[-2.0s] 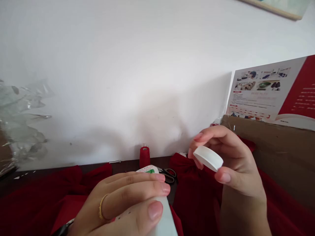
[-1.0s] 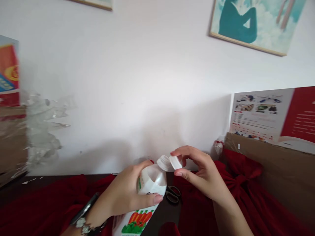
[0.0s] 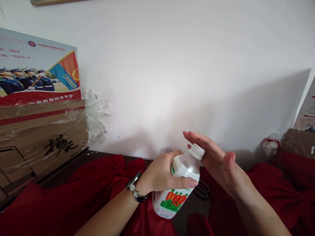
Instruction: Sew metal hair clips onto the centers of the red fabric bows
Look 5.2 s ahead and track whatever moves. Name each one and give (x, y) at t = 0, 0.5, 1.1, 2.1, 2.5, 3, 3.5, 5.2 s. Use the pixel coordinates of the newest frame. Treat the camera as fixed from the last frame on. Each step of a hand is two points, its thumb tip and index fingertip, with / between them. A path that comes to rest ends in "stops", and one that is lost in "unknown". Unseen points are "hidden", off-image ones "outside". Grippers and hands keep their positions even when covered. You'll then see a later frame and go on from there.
white plastic juice bottle: (177, 186) (183, 201) (183, 193) (243, 154) (247, 160) (242, 158) (235, 161) (241, 160)
white bottle cap: (198, 150) (209, 163) (207, 160) (252, 140) (255, 146) (255, 143) (241, 147) (248, 147)
left hand: (198, 186)/(190, 165) (210, 207)/(198, 184) (206, 191)/(199, 179) (192, 158)/(187, 147) (194, 176)/(196, 175) (189, 175)/(192, 176) (190, 178)/(194, 179) (185, 170)/(187, 171)
right hand: (227, 152)/(191, 135) (202, 154)/(216, 170) (197, 154)/(209, 162) (241, 139)/(247, 140) (244, 145)/(251, 146) (243, 143)/(250, 145) (230, 149)/(238, 150) (238, 149)/(244, 147)

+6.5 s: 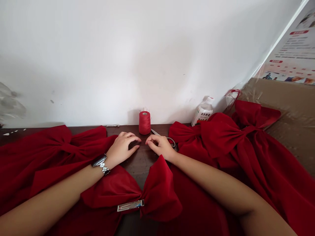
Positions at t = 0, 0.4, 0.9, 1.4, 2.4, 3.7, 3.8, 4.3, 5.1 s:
spool of red thread: (145, 123) (145, 123) (145, 123) (145, 123) (145, 123) (147, 125) (148, 126) (144, 131) (141, 132)
left hand: (140, 145)/(141, 143) (141, 144)/(139, 147) (138, 137)/(139, 140) (134, 135)/(133, 129) (145, 144)/(144, 148) (140, 139)/(140, 142) (140, 139)/(140, 142) (142, 143)/(142, 147) (143, 147)/(146, 150)
right hand: (148, 142)/(146, 146) (147, 144)/(146, 148) (147, 142)/(145, 138) (147, 141)/(148, 146) (144, 147)/(146, 150) (155, 119)/(155, 120) (156, 119)/(155, 120) (151, 124)/(150, 125) (150, 125)/(150, 128)

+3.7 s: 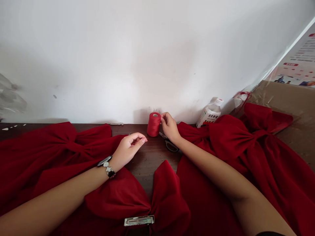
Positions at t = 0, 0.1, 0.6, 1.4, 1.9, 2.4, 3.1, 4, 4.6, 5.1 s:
spool of red thread: (154, 125) (154, 126) (150, 131) (148, 132) stops
sewing needle: hidden hidden hidden hidden (163, 139) (159, 159) (157, 163) (156, 152) stops
left hand: (147, 139)/(146, 142) (147, 139)/(146, 142) (149, 144)/(149, 148) (150, 148)/(152, 150) (150, 145)/(149, 151) (155, 150)/(153, 155) (156, 152)/(154, 157) (154, 149)/(151, 155) stops
right hand: (161, 118)/(161, 119) (162, 119)/(162, 120) (158, 124)/(156, 125) (157, 125)/(157, 128) (164, 137)/(165, 141) (157, 153)/(161, 149) (155, 158)/(160, 153) (156, 155)/(155, 156) stops

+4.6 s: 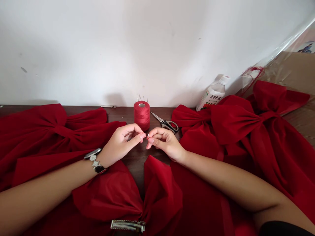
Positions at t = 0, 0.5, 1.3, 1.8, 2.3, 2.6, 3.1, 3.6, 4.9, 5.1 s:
left hand: (146, 135)/(143, 140) (146, 134)/(143, 140) (146, 135)/(143, 140) (146, 135)/(143, 140) (146, 135)/(143, 140) (147, 135)/(143, 141) (147, 136)/(144, 141) (147, 135)/(145, 140) (148, 138)/(146, 143) (148, 141)/(145, 146)
right hand: (148, 140)/(149, 140) (148, 141)/(149, 140) (148, 140)/(149, 140) (148, 139)/(148, 140) (148, 140)/(148, 140) (148, 140)/(148, 141) (148, 141)/(148, 141) (148, 141)/(148, 141) (151, 136)/(153, 140) (156, 128)/(158, 133)

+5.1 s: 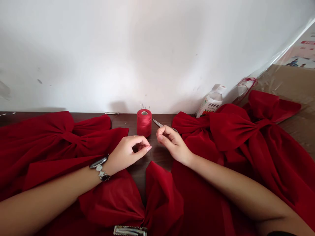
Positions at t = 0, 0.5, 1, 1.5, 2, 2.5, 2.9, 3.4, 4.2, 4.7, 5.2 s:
spool of red thread: (144, 123) (144, 123) (144, 123) (144, 123) (144, 123) (144, 123) (138, 119) (133, 122) (135, 127) (137, 125) (139, 126)
left hand: (150, 147)/(148, 152) (150, 148)/(147, 153) (150, 147)/(148, 152) (147, 138)/(149, 141) (151, 150)/(152, 154) (142, 123)/(138, 105) (146, 117)/(139, 110) (142, 115)/(134, 106) (144, 125)/(143, 120) (144, 127)/(143, 118) (144, 131)/(145, 118)
right hand: (158, 135)/(160, 139) (171, 118)/(172, 121) (151, 146)/(153, 148) (155, 141)/(157, 145) (154, 146)/(157, 151) (167, 138)/(171, 143) (177, 128)/(181, 132) (179, 123)/(182, 125) (174, 122)/(177, 124) (167, 136)/(164, 134) (173, 121)/(172, 125)

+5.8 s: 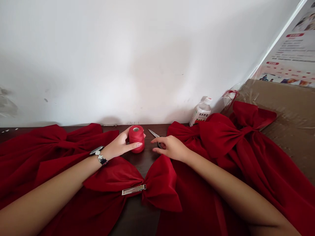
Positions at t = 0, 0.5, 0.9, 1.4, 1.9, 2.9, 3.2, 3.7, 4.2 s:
spool of red thread: (136, 139) (138, 142) (138, 142) (140, 142) (138, 143) (143, 144) (144, 145) (147, 151) (140, 136)
left hand: (142, 143)/(143, 131) (145, 148)/(144, 129) (141, 152)/(147, 134) (141, 151)/(148, 133) (139, 154)/(145, 138) (145, 153)/(149, 135) (144, 158)/(149, 135) (145, 164)/(153, 142) (142, 144)/(142, 126)
right hand: (154, 150)/(152, 143) (152, 149)/(153, 153) (161, 142)/(163, 146) (175, 129)/(175, 133) (185, 123)/(184, 126) (156, 142)/(157, 147) (167, 131)/(168, 136) (182, 121)/(181, 124) (189, 119)/(188, 123)

